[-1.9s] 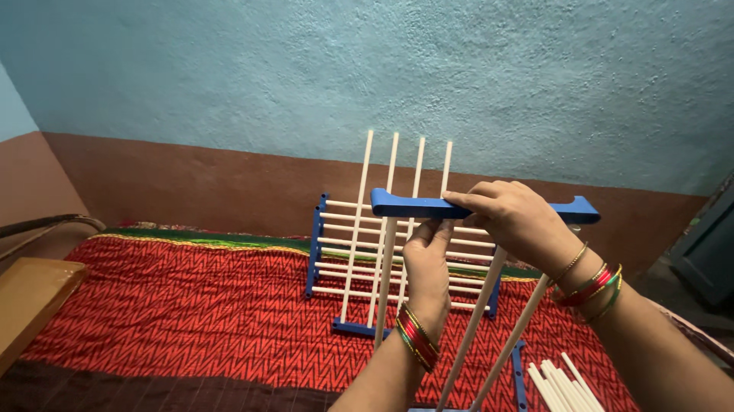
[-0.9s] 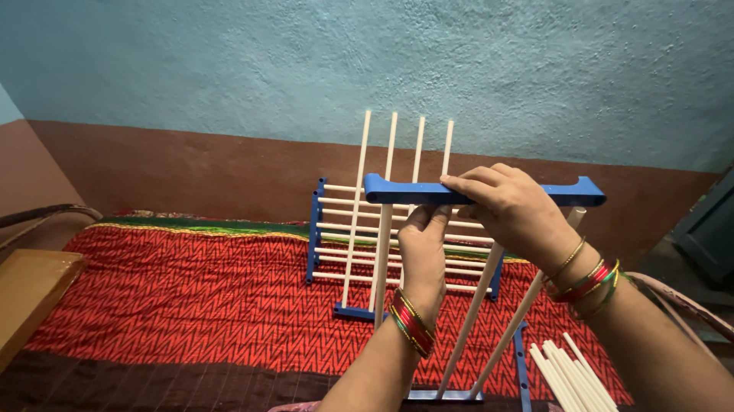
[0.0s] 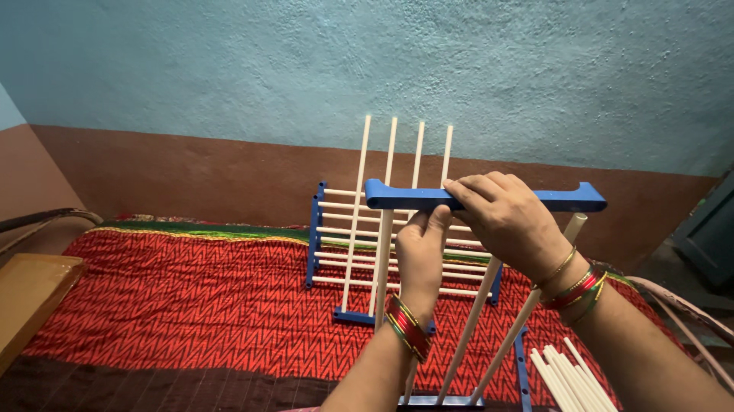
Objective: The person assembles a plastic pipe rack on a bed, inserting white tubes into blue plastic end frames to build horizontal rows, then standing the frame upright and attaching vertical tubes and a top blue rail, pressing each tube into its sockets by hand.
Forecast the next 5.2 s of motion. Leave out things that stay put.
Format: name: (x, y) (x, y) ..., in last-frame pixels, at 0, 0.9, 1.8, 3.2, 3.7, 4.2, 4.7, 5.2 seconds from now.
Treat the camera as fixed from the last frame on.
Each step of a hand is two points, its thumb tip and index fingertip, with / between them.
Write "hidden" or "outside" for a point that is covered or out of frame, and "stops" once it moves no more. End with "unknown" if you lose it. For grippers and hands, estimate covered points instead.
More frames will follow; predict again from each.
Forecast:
blue plastic rail: (485, 198) (488, 196) (484, 198) (481, 199) (480, 199) (478, 198) (475, 198) (469, 199)
long white tube: (421, 332) (430, 309) (426, 312) stops
left hand: (443, 206)/(452, 210) (447, 214)/(452, 202) (447, 214)/(452, 204) (447, 216)/(451, 202) (448, 217)/(451, 203) (423, 204)/(446, 205) (425, 200)/(441, 198) (420, 198)/(434, 200)
right hand: (455, 213)/(447, 182) (461, 212)/(451, 181) (459, 214)/(447, 184) (455, 213)/(445, 182) (459, 213)/(444, 185) (443, 229)/(442, 183) (439, 216)/(437, 187) (456, 236)/(482, 182)

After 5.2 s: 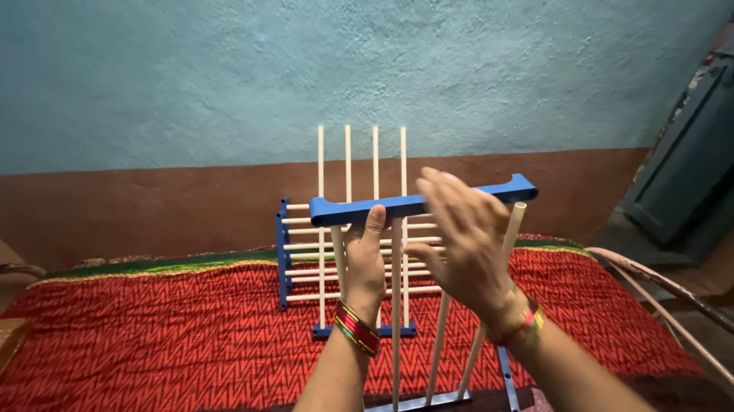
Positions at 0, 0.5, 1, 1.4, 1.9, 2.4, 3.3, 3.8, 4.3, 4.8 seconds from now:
blue plastic rail: (423, 204) (427, 208) (438, 219) (431, 213) (426, 215) (424, 212) (425, 210) (424, 210) (421, 204) (425, 202)
left hand: (376, 210)/(391, 208) (372, 214)/(400, 220) (462, 241)/(471, 202) (454, 219)/(465, 195) (457, 224)/(459, 192) (452, 222)/(460, 190) (455, 217)/(460, 192) (459, 210)/(462, 192) (451, 204)/(459, 191) (445, 210)/(439, 188)
right hand: (413, 244)/(429, 190) (461, 247)/(456, 229) (462, 241)/(449, 232) (468, 233)/(455, 226) (457, 231)/(444, 224) (455, 231)/(445, 228) (452, 228)/(444, 222) (451, 231)/(442, 226) (443, 252)/(463, 229) (404, 243)/(394, 245)

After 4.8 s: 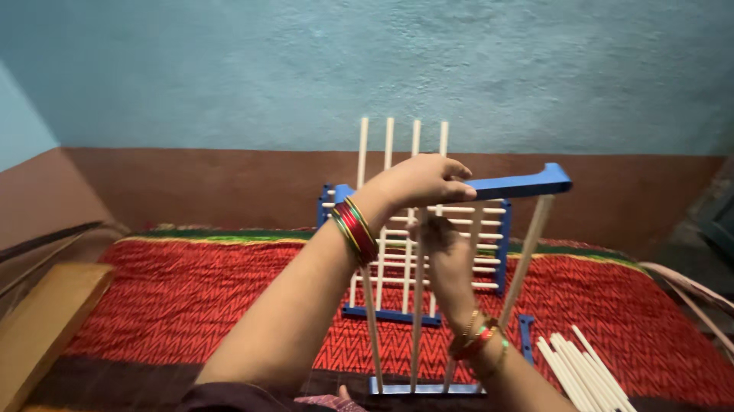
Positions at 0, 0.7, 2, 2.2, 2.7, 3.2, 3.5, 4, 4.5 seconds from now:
blue plastic rail: (452, 190) (453, 189) (458, 193) (447, 191) (443, 190) (439, 190) (438, 199) (444, 194) (447, 191)
long white tube: (417, 300) (424, 298) (419, 292) (420, 288) (432, 294) stops
left hand: (470, 198)/(467, 178) (458, 199)/(458, 178) (421, 212)/(448, 181) (417, 209)/(442, 176) (481, 197)/(471, 178) (537, 179)/(520, 187) (504, 174)/(474, 187) (507, 185)/(475, 202) (507, 184)/(471, 196)
right hand: (428, 227)/(419, 229) (447, 224)/(443, 229) (427, 226)/(415, 221) (429, 227)/(422, 220) (536, 226)/(538, 211) (532, 229)/(521, 217) (534, 231)/(520, 220) (532, 230)/(518, 220) (491, 222)/(500, 207)

